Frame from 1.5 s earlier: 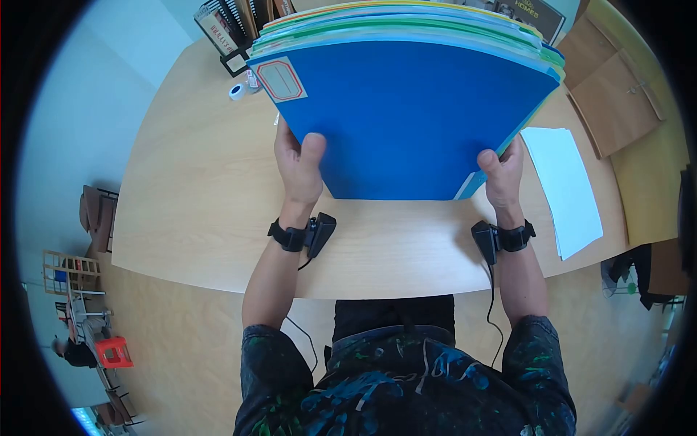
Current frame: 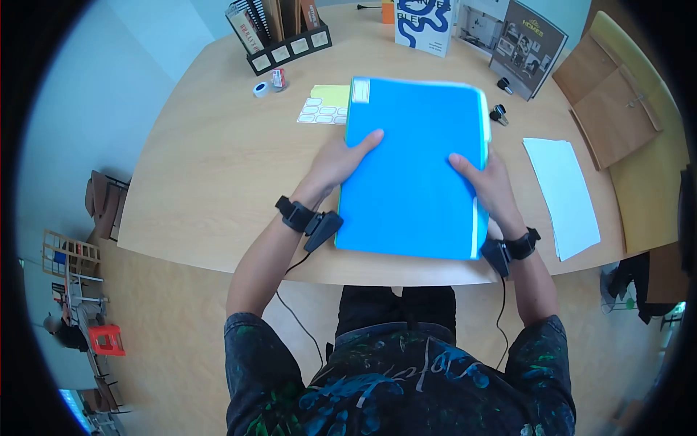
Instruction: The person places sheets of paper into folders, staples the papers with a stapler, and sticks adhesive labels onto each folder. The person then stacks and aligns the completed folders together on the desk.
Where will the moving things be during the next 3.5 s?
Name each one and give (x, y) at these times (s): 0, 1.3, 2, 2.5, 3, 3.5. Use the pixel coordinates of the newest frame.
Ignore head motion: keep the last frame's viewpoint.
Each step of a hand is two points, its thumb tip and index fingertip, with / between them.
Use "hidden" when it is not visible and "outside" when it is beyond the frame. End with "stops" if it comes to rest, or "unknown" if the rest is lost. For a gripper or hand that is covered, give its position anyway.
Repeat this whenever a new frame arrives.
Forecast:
stack of folders with blue top: (414, 169) (414, 199) (414, 199) (415, 199) (412, 195) (412, 191)
yellow sheet of adhesive labels: (342, 105) (361, 102) (369, 95) stops
left hand: (379, 127)/(362, 131) (351, 126)/(349, 112) (332, 116)/(331, 124) (359, 160)/(352, 173) (356, 157)/(351, 170) (363, 136)/(350, 150)
right hand: (456, 157)/(464, 143) (469, 146)/(476, 140) (479, 149)/(486, 150) (468, 171)/(478, 178) (464, 169)/(472, 168) (467, 155)/(480, 148)

